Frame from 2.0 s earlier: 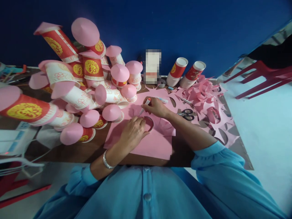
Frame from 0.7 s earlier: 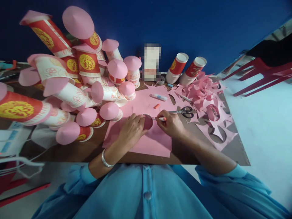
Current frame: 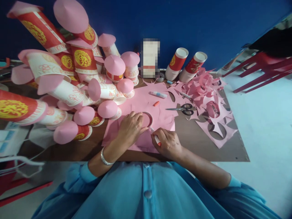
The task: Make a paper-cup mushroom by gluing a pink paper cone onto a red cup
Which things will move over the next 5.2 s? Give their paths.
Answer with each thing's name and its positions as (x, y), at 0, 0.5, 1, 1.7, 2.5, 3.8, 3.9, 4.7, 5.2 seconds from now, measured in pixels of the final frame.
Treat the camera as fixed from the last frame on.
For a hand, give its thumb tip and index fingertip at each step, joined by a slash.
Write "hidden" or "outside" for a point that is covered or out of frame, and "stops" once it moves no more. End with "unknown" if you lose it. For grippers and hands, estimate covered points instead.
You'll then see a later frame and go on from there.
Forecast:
white pen with orange end: (156, 138) (171, 134) (147, 112) (146, 109) (126, 116) (130, 114) (130, 113) (130, 133) (138, 140)
left hand: (146, 127)/(143, 117) (146, 127)/(143, 117) (145, 128)/(142, 119) (139, 113)/(143, 107) (131, 116)/(133, 113) (135, 113)/(136, 114) (134, 113)/(136, 115) (130, 134)/(133, 128) (134, 139)/(139, 133)
right hand: (154, 135)/(153, 138) (164, 135)/(159, 133) (148, 123)/(141, 113) (148, 126)/(142, 114) (147, 126)/(142, 105) (149, 124)/(142, 107) stops

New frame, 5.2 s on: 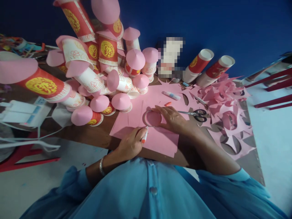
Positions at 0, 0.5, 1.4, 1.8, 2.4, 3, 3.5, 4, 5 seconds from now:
white pen with orange end: (145, 136) (150, 136) (146, 139) (151, 119) (150, 120) (153, 121) (178, 116) (175, 107) (174, 106)
round ring template: (153, 118) (153, 118) (153, 118) (153, 118) (153, 118) (153, 118) (153, 118) (152, 118) (137, 123)
left hand: (140, 134)/(147, 129) (147, 136)/(153, 132) (145, 137)/(152, 131) (151, 119)/(157, 115) (152, 119)/(156, 116) (154, 118)/(159, 116) (153, 115)/(157, 109) (149, 116)/(151, 111) (135, 130)/(136, 118)
right hand: (157, 123)/(153, 105) (157, 123)/(153, 106) (156, 124)/(153, 107) (156, 123)/(156, 102) (156, 124)/(152, 106) (163, 116)/(159, 107) (171, 110)/(168, 107) (175, 104)/(169, 100) (173, 104)/(167, 102)

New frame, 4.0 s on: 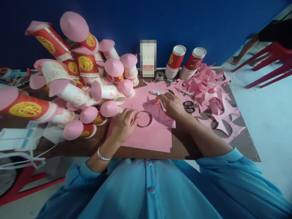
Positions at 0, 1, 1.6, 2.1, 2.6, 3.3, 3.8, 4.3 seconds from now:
white pen with orange end: (162, 104) (160, 103) (157, 108) (164, 102) (156, 104) (148, 103) (154, 98) (179, 91)
orange pen cap: (156, 102) (155, 101) (148, 107) (141, 101) (141, 103) (141, 104) (147, 98) (170, 88)
round ring template: (144, 119) (130, 127) (129, 125) (127, 123) (127, 123) (127, 123) hidden hidden
left hand: (138, 118)/(139, 113) (128, 133)/(127, 122) (148, 111)/(146, 104) (140, 102)/(139, 103) (138, 103)/(138, 103) (140, 104)/(139, 105) (147, 109)/(145, 104) (141, 122)/(145, 116)
right hand: (161, 101)/(156, 99) (159, 102)/(155, 101) (152, 109)/(150, 106) (159, 102)/(154, 97) (154, 108)/(156, 107) (160, 103)/(160, 104) (162, 99)/(160, 98) (183, 93)/(179, 91)

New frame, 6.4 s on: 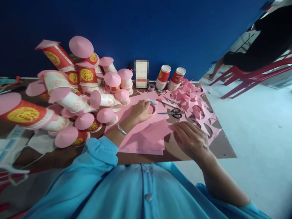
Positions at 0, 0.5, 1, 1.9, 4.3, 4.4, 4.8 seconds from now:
round ring template: (149, 109) (155, 105) stops
pink paper piece with scalloped edges: (153, 129) (162, 128) (141, 133) (137, 130) (129, 102) (130, 102) (132, 102)
black-handled scissors: (172, 113) (172, 113) (170, 113) (169, 112) (148, 119) stops
left hand: (152, 113)/(153, 104) (140, 120)/(145, 128) (134, 133)/(132, 129) (133, 130)/(132, 123) (134, 108)/(131, 106) (136, 109)/(134, 107) (136, 109)/(133, 109)
right hand: (175, 129)/(171, 127) (178, 126)/(174, 121) (159, 115)/(156, 108) (174, 114)/(171, 112) (145, 124)/(143, 118) (145, 124)/(143, 120) (145, 123)/(144, 123)

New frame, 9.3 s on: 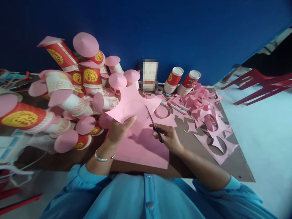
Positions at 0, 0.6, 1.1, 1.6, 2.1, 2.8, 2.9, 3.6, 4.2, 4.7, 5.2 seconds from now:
pink paper piece with scalloped edges: (134, 110) (134, 111) (134, 111) (134, 111) (133, 112) (133, 113) (133, 113) (133, 114) (133, 116) (133, 116) (135, 113)
left hand: (137, 116)/(133, 110) (137, 116)/(134, 113) (136, 114)/(132, 115) (136, 113)/(130, 111) (134, 113)/(129, 106) (133, 114)/(128, 106) (133, 115)/(127, 103) (133, 115)/(126, 104) (133, 117)/(129, 109) (132, 117)/(128, 109) (113, 103)/(125, 104)
right hand: (150, 133)/(148, 127) (151, 132)/(149, 127) (151, 132)/(149, 127) (152, 132)/(149, 126) (152, 133)/(149, 127) (152, 133)/(149, 127) (152, 133)/(149, 127) (152, 134)/(149, 127) (153, 134)/(150, 128) (154, 134)/(150, 129) (155, 131)/(151, 127)

